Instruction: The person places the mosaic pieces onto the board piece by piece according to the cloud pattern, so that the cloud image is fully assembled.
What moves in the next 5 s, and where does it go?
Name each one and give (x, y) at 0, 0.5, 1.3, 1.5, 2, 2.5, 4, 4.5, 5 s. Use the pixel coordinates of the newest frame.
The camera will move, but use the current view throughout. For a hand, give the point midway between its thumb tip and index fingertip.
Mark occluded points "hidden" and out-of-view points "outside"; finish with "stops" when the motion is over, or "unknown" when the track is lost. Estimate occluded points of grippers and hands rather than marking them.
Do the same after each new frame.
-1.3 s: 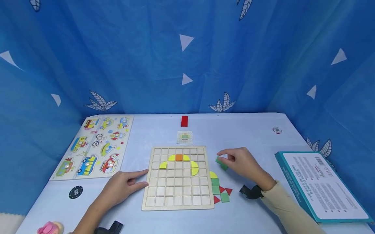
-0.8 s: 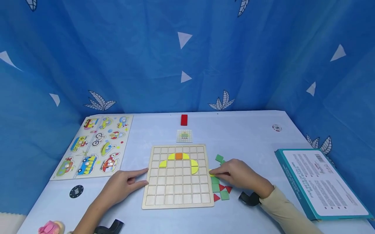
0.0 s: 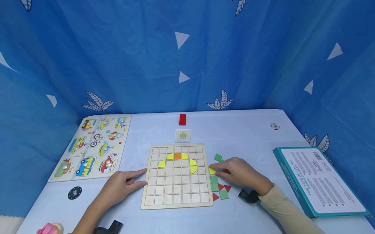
yellow quarter-circle tile: (212, 171) (216, 171) (218, 169) (216, 170) (219, 170) (204, 165) (161, 171) stops
right hand: (211, 174) (214, 175) (219, 174) (218, 176) (219, 175) (203, 171) (161, 178) (162, 174) (187, 159)

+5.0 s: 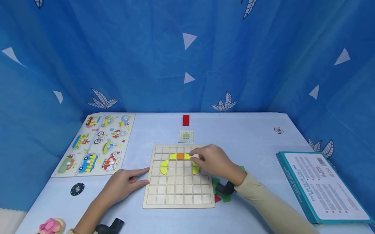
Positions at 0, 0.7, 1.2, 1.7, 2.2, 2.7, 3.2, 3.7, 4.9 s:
green square tile: (243, 168) (243, 168) (241, 169) (241, 170) (239, 169) (217, 162) (185, 156) (172, 163) (172, 164)
right hand: (189, 160) (244, 170) (245, 172) (242, 172) (240, 171) (218, 167) (185, 160) (171, 164) (185, 162)

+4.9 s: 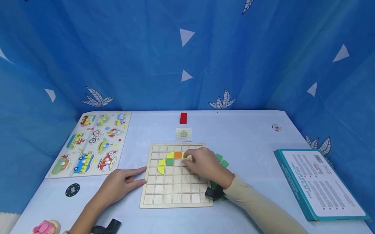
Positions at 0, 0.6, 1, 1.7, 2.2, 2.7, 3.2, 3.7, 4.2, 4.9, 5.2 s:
green square tile: (224, 164) (224, 164) (225, 163) (225, 162) (220, 163) (199, 162) (178, 162) stops
right hand: (182, 161) (225, 165) (226, 167) (228, 166) (222, 167) (200, 165) (179, 163) (177, 165) (196, 152) (220, 161) (220, 161)

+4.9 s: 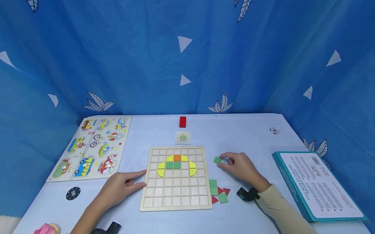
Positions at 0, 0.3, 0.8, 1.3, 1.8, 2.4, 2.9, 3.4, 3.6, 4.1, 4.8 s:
green square tile: (217, 161) (217, 160) (218, 160) (209, 153) (188, 157) (184, 165) stops
right hand: (219, 164) (219, 164) (219, 164) (210, 157) (188, 160) (185, 167) (191, 163) (185, 167) (185, 168) (213, 172) (223, 203)

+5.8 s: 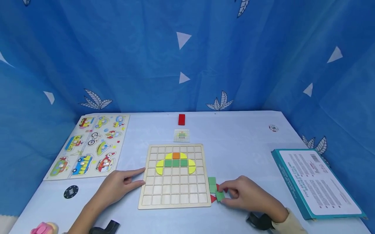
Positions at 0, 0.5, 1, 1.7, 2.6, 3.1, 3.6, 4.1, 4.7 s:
green square tile: (220, 196) (201, 188) (184, 172) stops
right hand: (219, 201) (201, 192) (183, 175) (183, 174) (216, 181) (214, 184) stops

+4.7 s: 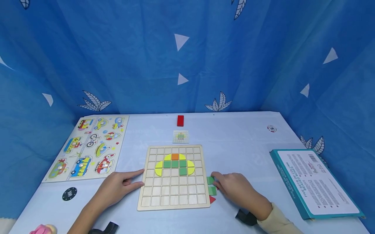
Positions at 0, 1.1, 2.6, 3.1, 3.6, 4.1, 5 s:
green square tile: (210, 180) (184, 170) (174, 172) stops
green square tile: (212, 190) (212, 190) (212, 190) (212, 191) (212, 190) (213, 188) (177, 171)
right hand: (212, 184) (187, 175) (211, 186) (214, 194) (214, 194) (214, 192) (177, 174)

